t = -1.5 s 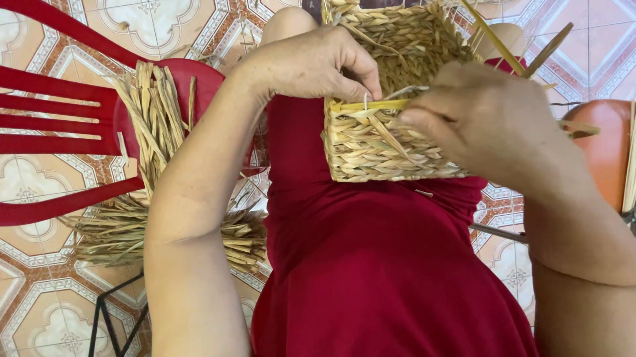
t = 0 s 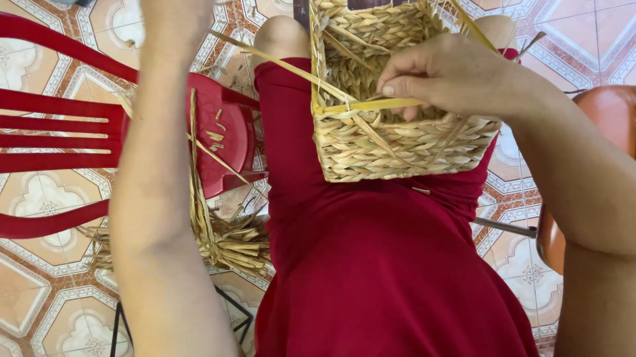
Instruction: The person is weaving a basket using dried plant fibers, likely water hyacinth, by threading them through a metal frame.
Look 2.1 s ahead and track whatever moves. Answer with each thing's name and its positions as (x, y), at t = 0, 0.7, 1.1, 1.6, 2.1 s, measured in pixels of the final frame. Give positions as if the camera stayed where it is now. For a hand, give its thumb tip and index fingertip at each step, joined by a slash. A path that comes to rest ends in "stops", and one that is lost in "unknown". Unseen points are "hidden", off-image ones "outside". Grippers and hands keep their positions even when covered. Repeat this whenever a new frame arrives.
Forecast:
woven water hyacinth basket: (399, 91) (401, 112) (397, 115) (393, 117) (404, 111)
long pale fiber strand: hidden (264, 71) (272, 81) (273, 94) (277, 90)
brownish dried fiber strand: (527, 48) (508, 74) (528, 105) (513, 122) (487, 111)
right hand: (386, 90)/(380, 93) (398, 156)/(415, 154) (394, 115)/(401, 105) (394, 130)/(370, 77) (360, 92)/(349, 37)

